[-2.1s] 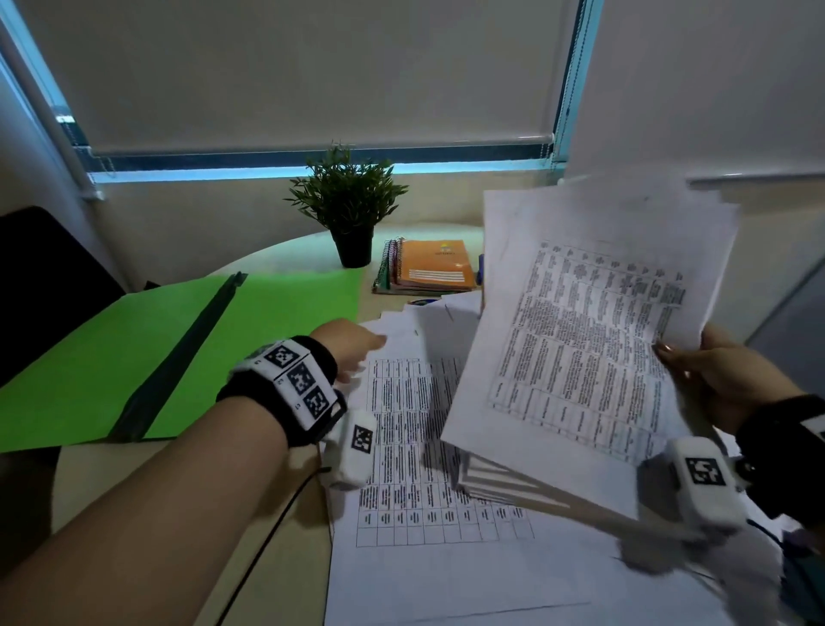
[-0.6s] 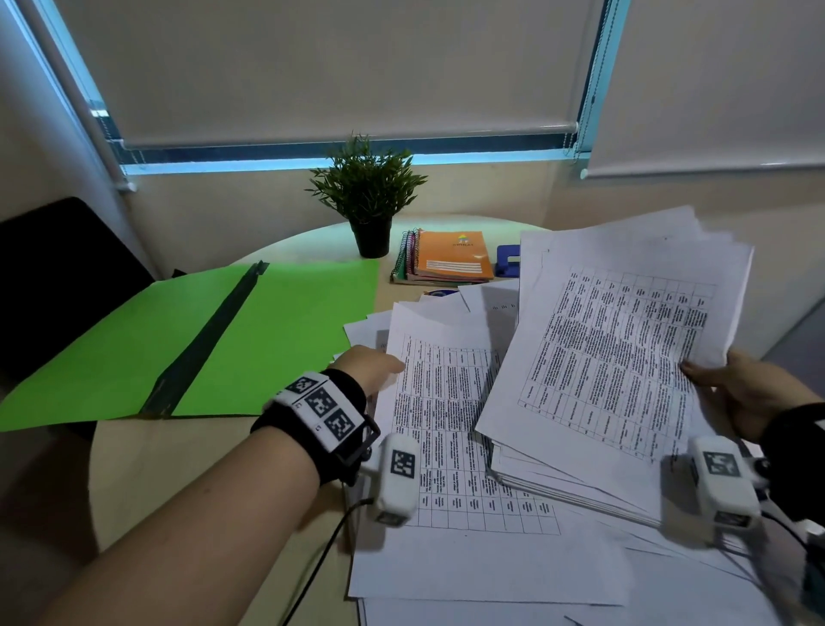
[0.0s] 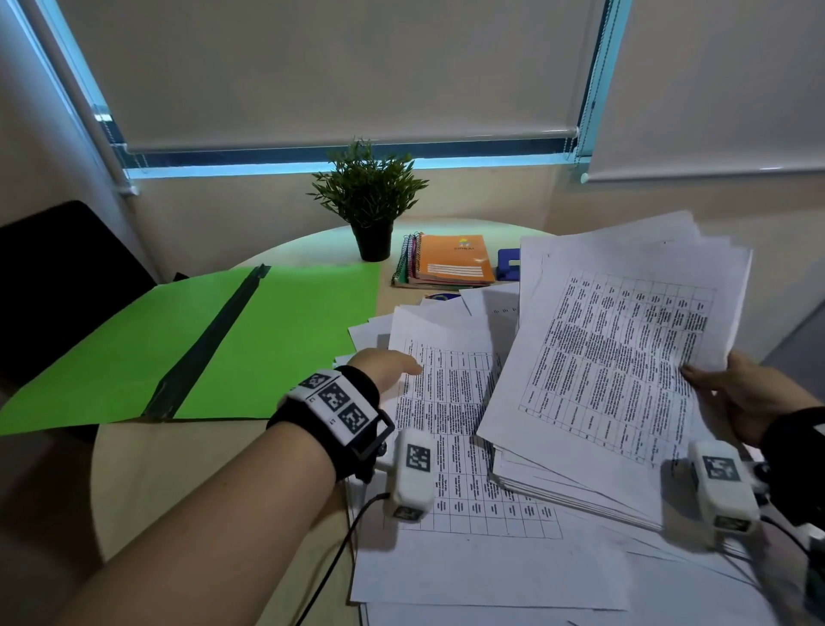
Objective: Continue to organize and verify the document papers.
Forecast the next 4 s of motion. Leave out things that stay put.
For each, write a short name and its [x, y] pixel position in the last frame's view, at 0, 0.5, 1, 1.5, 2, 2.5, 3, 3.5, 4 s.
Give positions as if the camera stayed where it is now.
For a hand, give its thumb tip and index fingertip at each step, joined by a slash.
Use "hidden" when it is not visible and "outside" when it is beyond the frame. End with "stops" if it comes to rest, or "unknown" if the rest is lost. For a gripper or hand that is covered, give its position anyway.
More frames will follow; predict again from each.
thick stack of printed papers: [619, 367] [618, 367] [617, 369] [616, 372] [615, 370] [609, 364] [687, 277] [547, 357] [556, 348]
few printed table sheets: [454, 449] [454, 447] [454, 446] [450, 444] [430, 381] [454, 192] [521, 270] [527, 344] [548, 337]
left hand: [420, 369]/[399, 370] [414, 365]/[390, 354] [388, 353]/[385, 341] [403, 343]/[387, 314] [388, 290]/[384, 288] [393, 80]/[392, 69] [427, 156]/[423, 146] [454, 236]/[444, 230] [460, 240]/[435, 207]
right hand: [681, 371]/[676, 340] [683, 373]/[680, 341] [679, 375]/[674, 345] [679, 373]/[676, 346] [683, 375]/[684, 350] [676, 364]/[673, 335] [654, 327]/[650, 299] [615, 348]/[600, 309] [630, 339]/[620, 302]

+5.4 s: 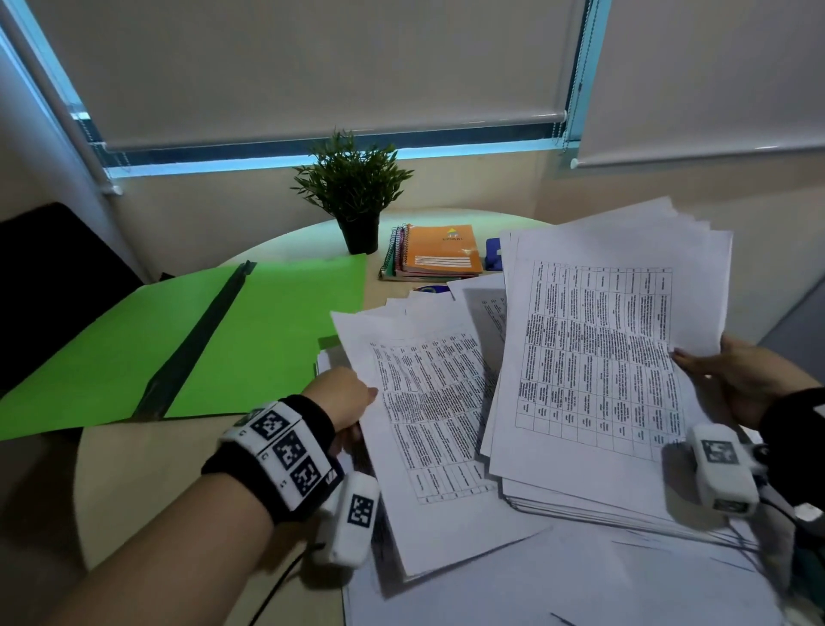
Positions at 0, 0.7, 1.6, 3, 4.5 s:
thick stack of printed papers: [603, 361] [602, 358] [599, 360] [578, 344] [490, 208]
few printed table sheets: [599, 359] [599, 356] [597, 357] [571, 331] hidden
few printed table sheets: [432, 419] [405, 450] [374, 389] [398, 75] hidden
left hand: [372, 384]/[362, 398] [340, 427]/[327, 419] [300, 351]/[278, 319] [231, 7]/outside [365, 169]/[355, 161]
right hand: [670, 354]/[672, 328] [673, 355]/[676, 333] [671, 359]/[669, 332] [639, 292]/[629, 265] [551, 231]/[587, 196]

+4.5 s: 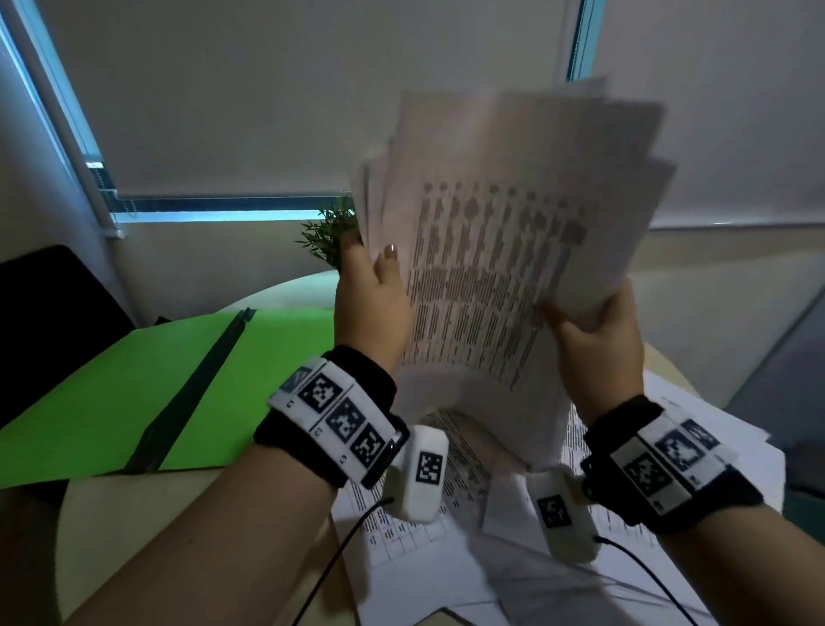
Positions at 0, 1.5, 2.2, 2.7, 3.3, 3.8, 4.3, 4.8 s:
thick stack of printed papers: [496, 278] [456, 304] [466, 300] [493, 236] [447, 297] [439, 303] stops
left hand: [387, 240]/[376, 232] [374, 257]/[383, 257] [383, 255]/[385, 241] [403, 208]/[400, 206] [379, 285]/[372, 273] [371, 305]/[365, 292] [371, 294]/[367, 274] [370, 293]/[369, 287]
right hand: [549, 299]/[580, 270] [565, 130]/[564, 153] [614, 123]/[603, 129] [564, 244]/[572, 222] [518, 156]/[537, 72] [531, 169]/[520, 131] [563, 138]/[569, 141] [529, 249]/[552, 198]

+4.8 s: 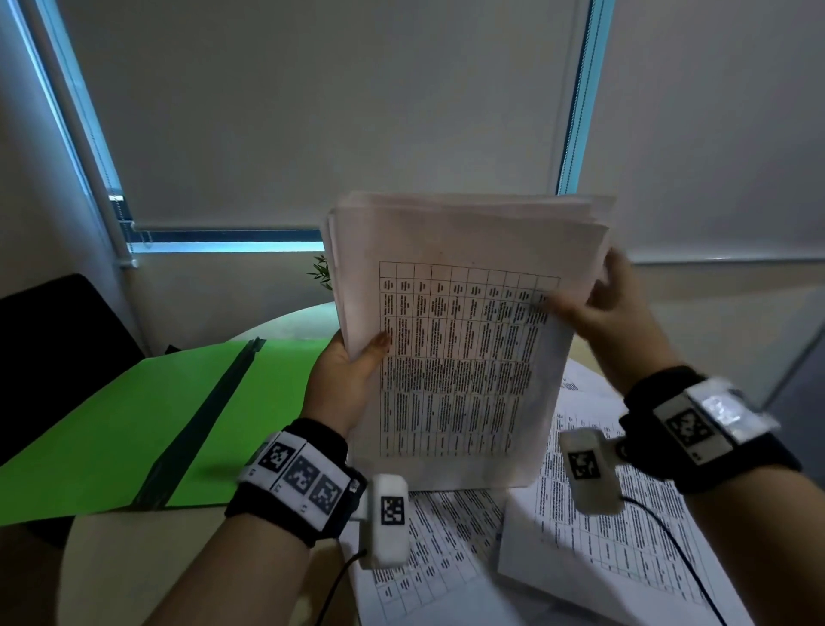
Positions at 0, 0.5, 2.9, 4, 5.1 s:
thick stack of printed papers: [458, 346] [472, 347] [389, 472] [393, 472] [385, 475]
printed table sheet: [612, 523] [612, 523] [594, 495] [544, 441] [517, 415]
left hand: [385, 330]/[384, 324] [405, 350]/[385, 333] [337, 441]/[314, 434] stops
right hand: [544, 293]/[563, 243] [533, 346]/[548, 332] [669, 463]/[671, 454] [576, 426]/[611, 417] [576, 385]/[584, 400]

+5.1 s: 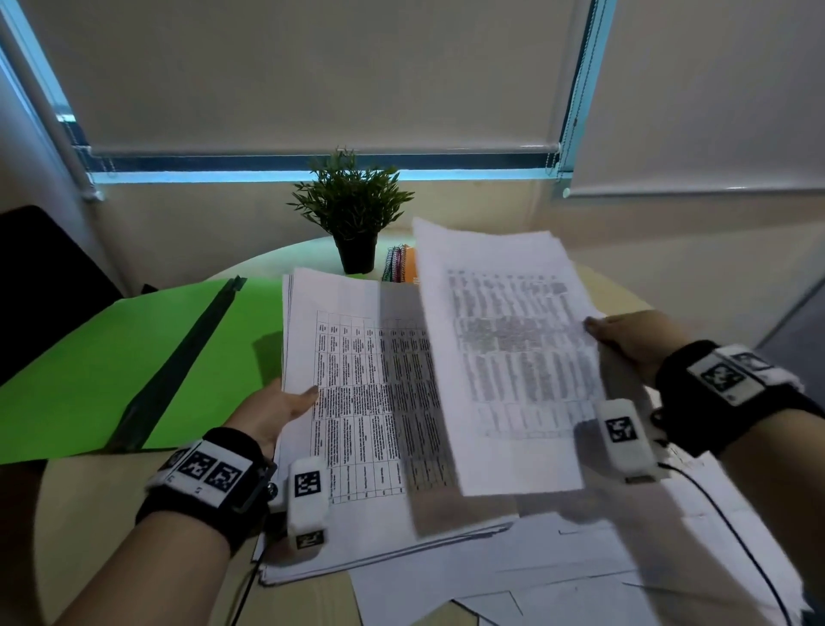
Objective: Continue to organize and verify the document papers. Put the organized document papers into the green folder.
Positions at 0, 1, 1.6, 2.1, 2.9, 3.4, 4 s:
thick stack of printed papers: [374, 413] [386, 420] [389, 417] [387, 423] [364, 427] [393, 432] [395, 426]
printed table sheet: [513, 351] [392, 427] [393, 421] [394, 427] hidden hidden hidden
printed table sheet: hidden [575, 347] [566, 396] [598, 340] [405, 407] [398, 429] [400, 426]
printed table sheet: hidden hidden [480, 383] [480, 383] [500, 394] [509, 399] [510, 362]
left hand: [324, 384]/[304, 377] [324, 387]/[311, 380] [325, 382]/[311, 375] [323, 375]/[309, 373] [317, 363]/[304, 367] [333, 389]/[317, 376] [337, 386]/[318, 374]
right hand: [577, 321]/[585, 337] [467, 349]/[490, 385] [588, 377]/[630, 370] [659, 303]/[666, 307] [465, 362]/[468, 362] [545, 353]/[564, 354] [571, 339]/[582, 350]

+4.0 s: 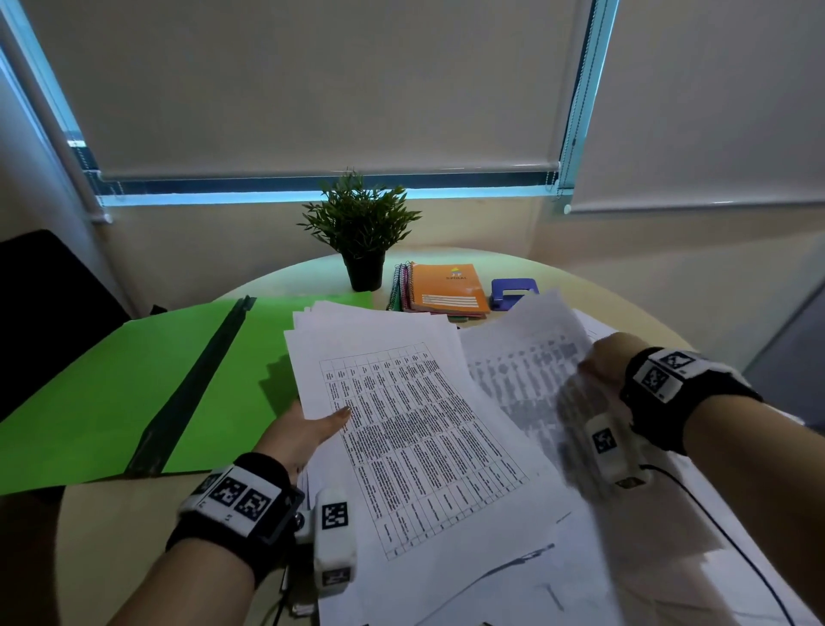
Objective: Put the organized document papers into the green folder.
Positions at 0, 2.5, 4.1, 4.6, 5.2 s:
thick stack of printed papers: [412, 445] [410, 440] [410, 442] [412, 445] [391, 442]
printed table sheet: [535, 381] [418, 444] [411, 446] [407, 449] hidden
printed table sheet: hidden [549, 419] [634, 412] [586, 266] [404, 421]
left hand: [354, 406]/[333, 393] [357, 406]/[327, 401] [343, 414]/[313, 400] [346, 409]/[317, 400] [355, 401]/[309, 397]
right hand: [584, 354]/[594, 365] [585, 404]/[609, 412] [675, 365]/[702, 364] [643, 222]/[653, 228] [454, 362]/[467, 365]

